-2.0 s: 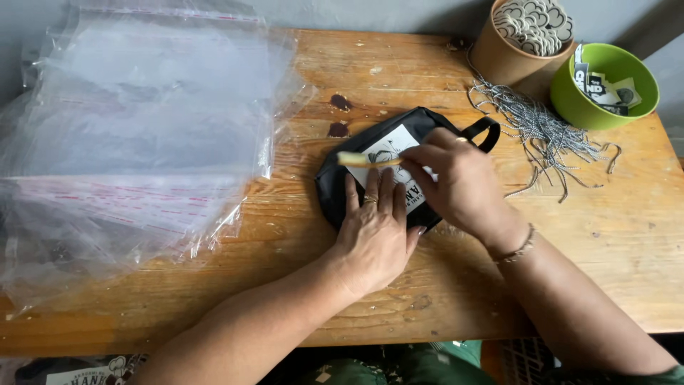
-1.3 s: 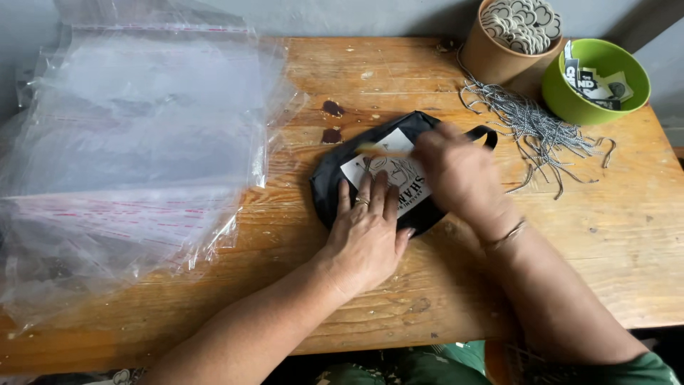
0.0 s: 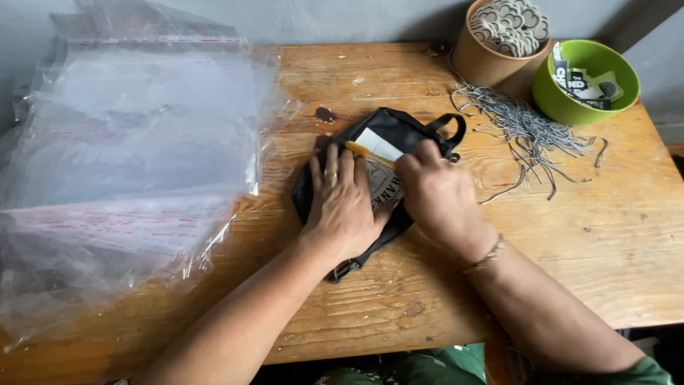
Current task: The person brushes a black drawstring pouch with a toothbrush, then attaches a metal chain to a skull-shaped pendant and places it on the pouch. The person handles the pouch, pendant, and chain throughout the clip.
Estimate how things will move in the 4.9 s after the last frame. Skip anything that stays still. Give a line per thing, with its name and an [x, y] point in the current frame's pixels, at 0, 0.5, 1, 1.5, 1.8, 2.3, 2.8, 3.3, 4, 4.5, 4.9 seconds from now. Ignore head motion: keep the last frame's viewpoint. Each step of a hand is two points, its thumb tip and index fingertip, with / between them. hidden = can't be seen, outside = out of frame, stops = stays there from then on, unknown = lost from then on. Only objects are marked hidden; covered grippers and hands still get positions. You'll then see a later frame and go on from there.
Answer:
black zip pouch with white Shanks patch: [370, 180] [390, 188] [399, 182] [403, 188] [398, 187] [396, 181] [393, 190] [390, 173] [392, 170] [381, 172] [383, 176]
orange toothbrush: [389, 164] [406, 144] [421, 125] [367, 179] [390, 142] [363, 184] [371, 174] [394, 156] [455, 132] [419, 135] [431, 126]
left hand: [397, 198]/[361, 161] [402, 214]/[371, 169] [415, 230]/[388, 183] [427, 242]/[392, 190] [429, 237]/[395, 190] [427, 242]/[387, 192] [356, 203]/[349, 173] [378, 199]/[334, 163] [383, 197]/[335, 175] [376, 203]/[354, 184] [376, 213]/[359, 173]
right hand: [404, 174]/[406, 173] [418, 159]/[423, 152] [432, 134]/[437, 131] [381, 187]/[379, 181] [405, 149]/[406, 149] [375, 191]/[376, 190] [384, 186]/[391, 185] [406, 165]/[412, 168] [453, 141]/[463, 140] [432, 145]/[434, 140] [439, 135]/[444, 132]

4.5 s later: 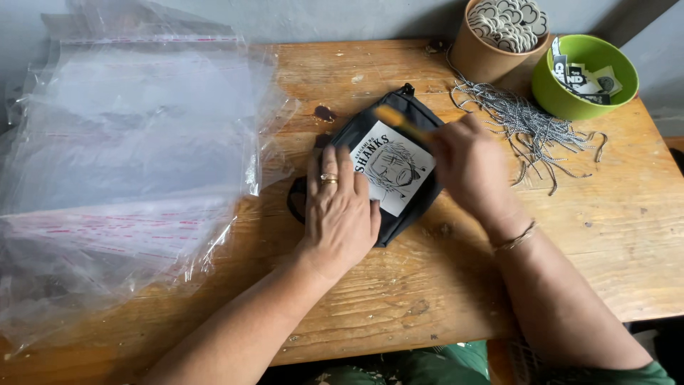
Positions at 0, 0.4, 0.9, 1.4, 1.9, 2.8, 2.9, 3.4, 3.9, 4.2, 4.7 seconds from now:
black zip pouch with white Shanks patch: [382, 171] [383, 175] [384, 174] [373, 183] [382, 195] [383, 191] [387, 190] [388, 180] [379, 163] [377, 163] [371, 150]
orange toothbrush: [419, 134] [431, 124] [377, 170] [399, 140] [371, 175] [389, 160] [416, 131] [373, 168] [380, 177] [436, 130] [406, 178]
left hand: [377, 202]/[354, 184] [377, 212]/[359, 172] [380, 215]/[359, 174] [399, 227]/[355, 190] [389, 208]/[364, 176] [393, 217]/[358, 180] [394, 218]/[358, 180] [396, 210]/[361, 184] [406, 221]/[350, 179] [401, 224]/[348, 172] [395, 212]/[335, 159]
right hand: [432, 143]/[434, 138] [439, 133]/[444, 130] [389, 178]/[388, 178] [415, 148]/[402, 148] [385, 182]/[381, 174] [404, 167]/[404, 161] [427, 143]/[430, 137] [389, 180]/[378, 167] [397, 187]/[385, 184] [446, 146]/[442, 139] [418, 181]/[412, 178]

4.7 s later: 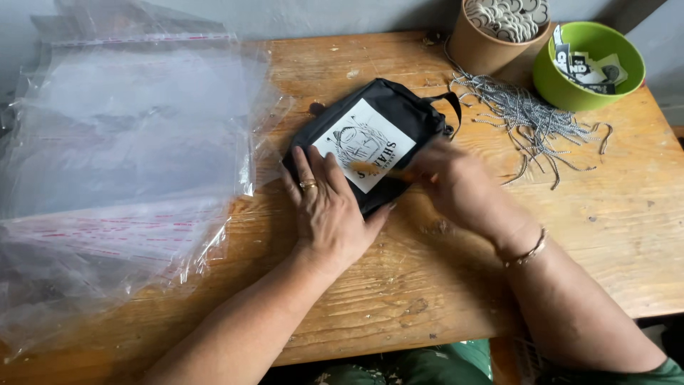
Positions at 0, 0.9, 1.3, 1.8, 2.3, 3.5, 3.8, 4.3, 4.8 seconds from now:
black zip pouch with white Shanks patch: [366, 148] [370, 150] [374, 145] [394, 120] [384, 152] [391, 153] stops
orange toothbrush: [402, 174] [484, 116] [445, 125] [574, 59] [396, 169] [371, 174] [426, 116] [387, 169] [458, 143]
left hand: [392, 210]/[329, 157] [388, 217]/[350, 174] [363, 223]/[357, 181] [331, 144]/[338, 146] [379, 198]/[328, 153] [382, 207]/[305, 129] [384, 206]/[311, 129] [384, 209]/[313, 132] [385, 216]/[331, 146]
right hand: [415, 177]/[408, 175] [485, 125]/[483, 112] [452, 148]/[453, 120] [531, 78]/[523, 83] [410, 176]/[400, 170] [382, 178]/[377, 177] [435, 124]/[428, 121] [396, 172]/[392, 170] [488, 144]/[470, 141]

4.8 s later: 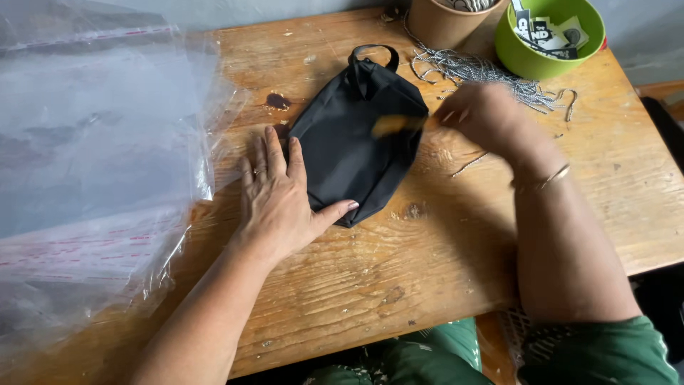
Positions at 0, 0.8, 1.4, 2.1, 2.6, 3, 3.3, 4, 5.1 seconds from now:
black zip pouch with white Shanks patch: [353, 142] [349, 139] [349, 139] [348, 140] [356, 143] [353, 146] [350, 145] [346, 150] [356, 210]
orange toothbrush: [423, 123] [432, 128] [440, 135] [461, 108] [438, 90] [393, 129] [388, 107] [364, 116] [381, 116]
left hand: [354, 205]/[291, 138] [359, 222]/[287, 138] [356, 222]/[289, 137] [352, 219]/[296, 141] [356, 227]/[278, 129] [360, 226]/[271, 127] [362, 226]/[274, 127] [368, 230]/[288, 149] [320, 160]/[316, 149]
right hand: [453, 121]/[436, 120] [448, 131]/[447, 123] [464, 133]/[456, 123] [475, 114]/[476, 102] [452, 98]/[451, 88] [417, 130]/[404, 127] [395, 110]/[396, 107] [392, 132]/[355, 113] [388, 143]/[392, 121]

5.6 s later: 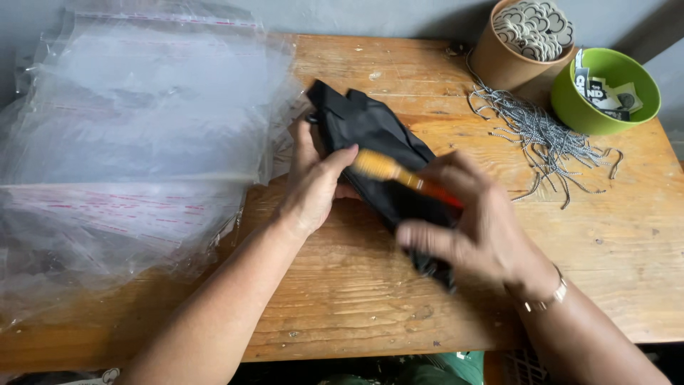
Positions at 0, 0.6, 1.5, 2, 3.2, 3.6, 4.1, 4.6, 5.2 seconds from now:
black zip pouch with white Shanks patch: [387, 171] [414, 180] [405, 194] [385, 167] [404, 201] [404, 199] [404, 197] stops
orange toothbrush: [410, 181] [599, 119] [389, 173] [402, 166] [402, 160] [475, 136] [435, 143] [419, 151] [435, 141]
left hand: [353, 146]/[334, 121] [330, 123]/[301, 102] [398, 205]/[377, 185] [403, 210]/[352, 175] [397, 202]/[379, 168] [398, 201]/[381, 155] [398, 200]/[370, 161] [409, 211]/[369, 176] [406, 203]/[364, 184]
right hand: [402, 235]/[413, 178] [528, 171]/[538, 139] [408, 190]/[402, 182] [414, 181]/[411, 177] [416, 170]/[417, 161] [481, 145]/[483, 136] [456, 156]/[455, 146] [439, 159]/[441, 158] [455, 145]/[458, 149]

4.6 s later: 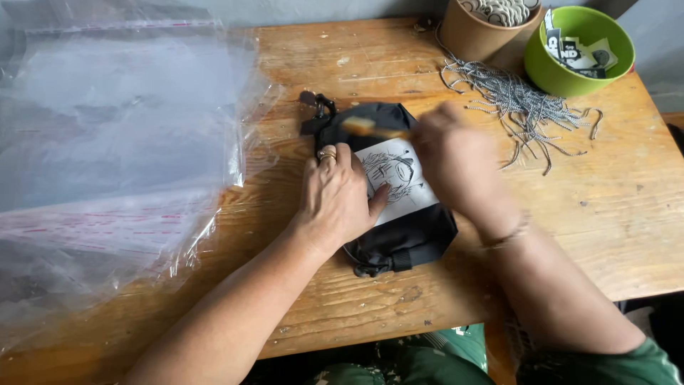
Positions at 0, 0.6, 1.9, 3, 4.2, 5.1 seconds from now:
black zip pouch with white Shanks patch: [385, 184] [386, 179] [385, 178] [389, 177] [359, 146] [363, 135]
orange toothbrush: [393, 133] [409, 120] [437, 102] [464, 112] [434, 116] [437, 115]
left hand: [389, 194]/[346, 163] [385, 186]/[342, 172] [389, 189]/[344, 121] [389, 185]/[345, 137] [378, 158]/[359, 128] [391, 87]/[394, 82]
right hand: [414, 138]/[416, 137] [430, 122]/[433, 126] [431, 106]/[435, 104] [489, 116]/[480, 112] [461, 119]/[445, 110] [460, 117]/[445, 110]

